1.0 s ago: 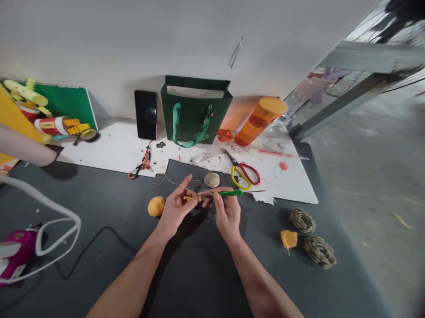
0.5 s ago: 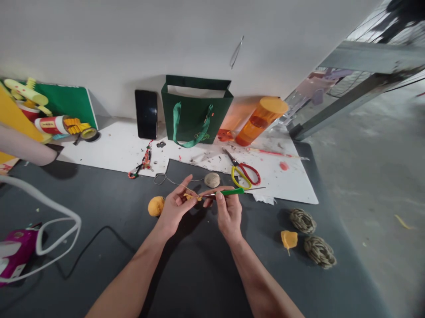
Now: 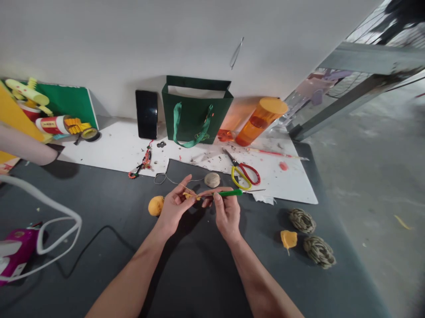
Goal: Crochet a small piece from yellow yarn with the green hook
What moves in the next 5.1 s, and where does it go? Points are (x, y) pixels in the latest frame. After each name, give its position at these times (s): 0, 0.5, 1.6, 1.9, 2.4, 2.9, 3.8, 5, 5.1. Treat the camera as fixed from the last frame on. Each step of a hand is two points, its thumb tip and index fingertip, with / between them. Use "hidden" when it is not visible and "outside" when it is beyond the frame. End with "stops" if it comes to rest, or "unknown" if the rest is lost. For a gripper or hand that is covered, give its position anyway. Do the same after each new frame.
green crochet hook: (229, 193) (227, 196) (216, 210) (225, 199) (228, 189) (222, 199) (229, 192) (220, 202) (215, 211)
left hand: (199, 196)/(192, 175) (198, 196)/(192, 176) (198, 195)/(185, 174) (196, 196)/(192, 180) (197, 197)/(195, 179) (198, 195)/(194, 178) (198, 198)/(199, 183) (199, 195)/(193, 176) (199, 196)/(192, 176)
right hand: (215, 192)/(210, 195) (213, 194)/(205, 196) (202, 201)/(195, 199) (209, 195)/(203, 195) (216, 189)/(213, 191) (204, 196)/(200, 195) (218, 191)/(214, 192) (204, 197)/(197, 196) (200, 201)/(194, 200)

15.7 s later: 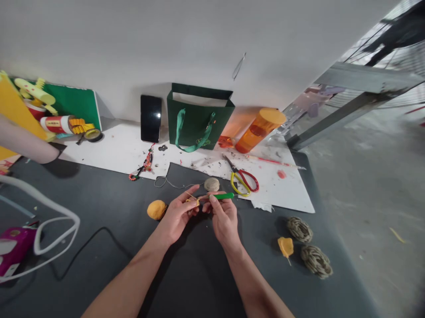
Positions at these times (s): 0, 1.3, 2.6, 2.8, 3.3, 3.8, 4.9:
left hand: (200, 201)/(199, 187) (203, 209)/(200, 186) (205, 205)/(202, 188) (206, 207)/(204, 189) (204, 204)/(203, 187) stops

